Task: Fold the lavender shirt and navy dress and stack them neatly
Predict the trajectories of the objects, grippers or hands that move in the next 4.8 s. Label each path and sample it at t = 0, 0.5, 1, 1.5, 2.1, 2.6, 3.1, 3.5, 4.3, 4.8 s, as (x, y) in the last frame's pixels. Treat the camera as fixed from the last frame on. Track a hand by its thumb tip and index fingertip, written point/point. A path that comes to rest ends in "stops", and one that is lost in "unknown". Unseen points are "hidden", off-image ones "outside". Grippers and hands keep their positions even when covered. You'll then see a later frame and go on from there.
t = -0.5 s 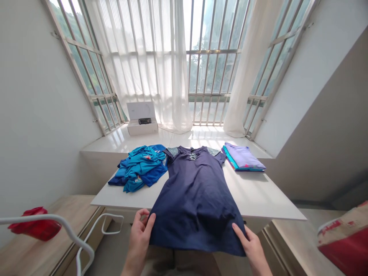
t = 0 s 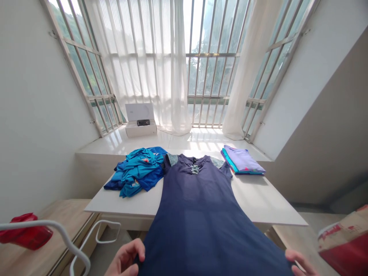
navy dress: (199, 208) (202, 201) (202, 197) (197, 185) (197, 186) (197, 186) (202, 190) (201, 187) (209, 187) (210, 190)

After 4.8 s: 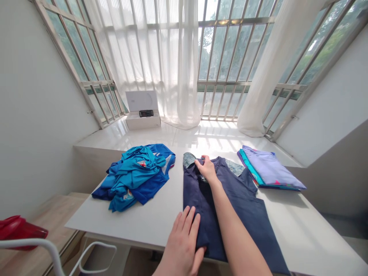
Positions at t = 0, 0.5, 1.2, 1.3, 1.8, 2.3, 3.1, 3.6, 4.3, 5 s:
left hand: (198, 244)/(203, 217) (198, 240)/(203, 219) (172, 205)/(179, 198) (171, 207)/(177, 199) (207, 238)/(207, 216) (201, 199)/(201, 183) (206, 194)/(198, 191) (198, 186)/(196, 188) (202, 250)/(204, 247) (198, 251)/(197, 250)
right hand: (197, 160)/(200, 156) (197, 161)/(198, 155) (190, 179)/(199, 183) (189, 181)/(198, 185) (194, 185)/(199, 177) (200, 163)/(201, 164) (202, 160)/(202, 161) (199, 163)/(199, 162) stops

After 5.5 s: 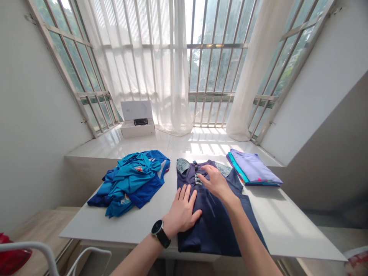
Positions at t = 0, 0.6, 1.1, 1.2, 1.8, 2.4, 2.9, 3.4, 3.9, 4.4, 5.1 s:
navy dress: (214, 209) (201, 196) (202, 192) (202, 192) (197, 193) (194, 194) (194, 193) (193, 193) (191, 192) stops
left hand: (201, 211)/(197, 191) (189, 195)/(189, 179) (252, 237)/(241, 225) (247, 231)/(242, 221) (215, 215)/(223, 213) (213, 211)/(208, 203) (207, 210)/(209, 204) (211, 194)/(209, 187) (203, 193)/(204, 182) (203, 198)/(206, 183) (202, 197)/(204, 184)
right hand: (200, 177)/(201, 170) (212, 184)/(214, 176) (222, 167)/(221, 164) (221, 167)/(220, 165) (216, 159)/(215, 157) (207, 162)/(204, 160) (205, 161)/(202, 159) (205, 162)/(203, 159) (205, 159)/(202, 156) (209, 159)/(207, 158) (203, 162)/(201, 160)

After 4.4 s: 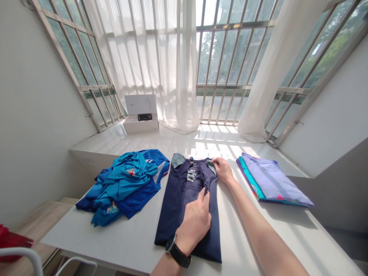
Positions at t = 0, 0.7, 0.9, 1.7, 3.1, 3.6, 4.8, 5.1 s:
navy dress: (189, 202) (188, 203) (189, 202) (190, 217) (191, 227) (191, 248) (199, 216) (197, 218)
left hand: (203, 213)/(208, 193) (202, 211)/(206, 195) (218, 230)/(215, 208) outside/(222, 253) outside/(181, 237) outside (181, 183)/(181, 186) (183, 185)/(181, 187)
right hand: (215, 163)/(212, 161) (207, 166)/(205, 163) (205, 167)/(201, 162) (223, 174)/(220, 172) outside outside (214, 192)/(213, 185) (212, 195)/(210, 187)

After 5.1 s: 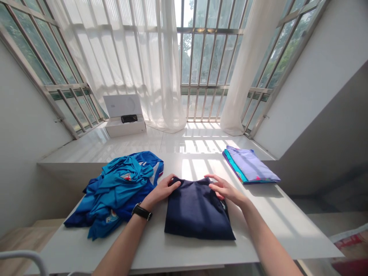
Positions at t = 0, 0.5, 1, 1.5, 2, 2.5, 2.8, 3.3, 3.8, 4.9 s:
navy dress: (198, 208) (198, 209) (199, 208) (202, 207) (203, 206) (203, 204) (202, 203) (202, 203) (200, 200) (199, 200)
left hand: (182, 181)/(179, 184) (182, 182)/(181, 184) (180, 178)/(176, 182) (182, 185)/(181, 183) (185, 189)/(182, 188) (187, 186)/(182, 187) (185, 185)/(182, 183) (183, 183)/(181, 183) (178, 175)/(177, 178) (176, 179)/(174, 170)
right hand: (208, 185)/(205, 179) (207, 189)/(210, 190) (217, 181)/(226, 184) (214, 181)/(225, 185) (213, 177)/(223, 184) unknown

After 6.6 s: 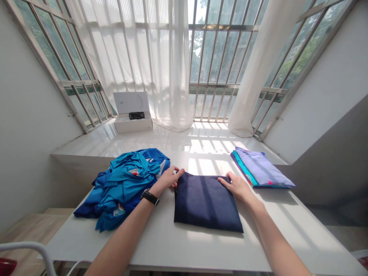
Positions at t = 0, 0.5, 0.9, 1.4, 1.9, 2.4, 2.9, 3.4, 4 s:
navy dress: (206, 202) (208, 207) (208, 208) (207, 206) (202, 194) (200, 198) (208, 223) (211, 250) (224, 251)
left hand: (186, 171)/(181, 174) (186, 179)/(181, 183) (185, 180)/(181, 176) (206, 203)/(200, 184) (204, 201)/(197, 177) (211, 219)/(199, 189) (210, 258)/(204, 212) outside/(194, 245) (184, 206)/(194, 214)
right hand: (219, 178)/(227, 182) (218, 181)/(224, 183) (218, 181)/(225, 183) (212, 185)/(213, 173) (206, 183)/(208, 171) (209, 211)/(213, 191) (226, 271)/(222, 224) outside/(233, 256) (257, 216)/(248, 218)

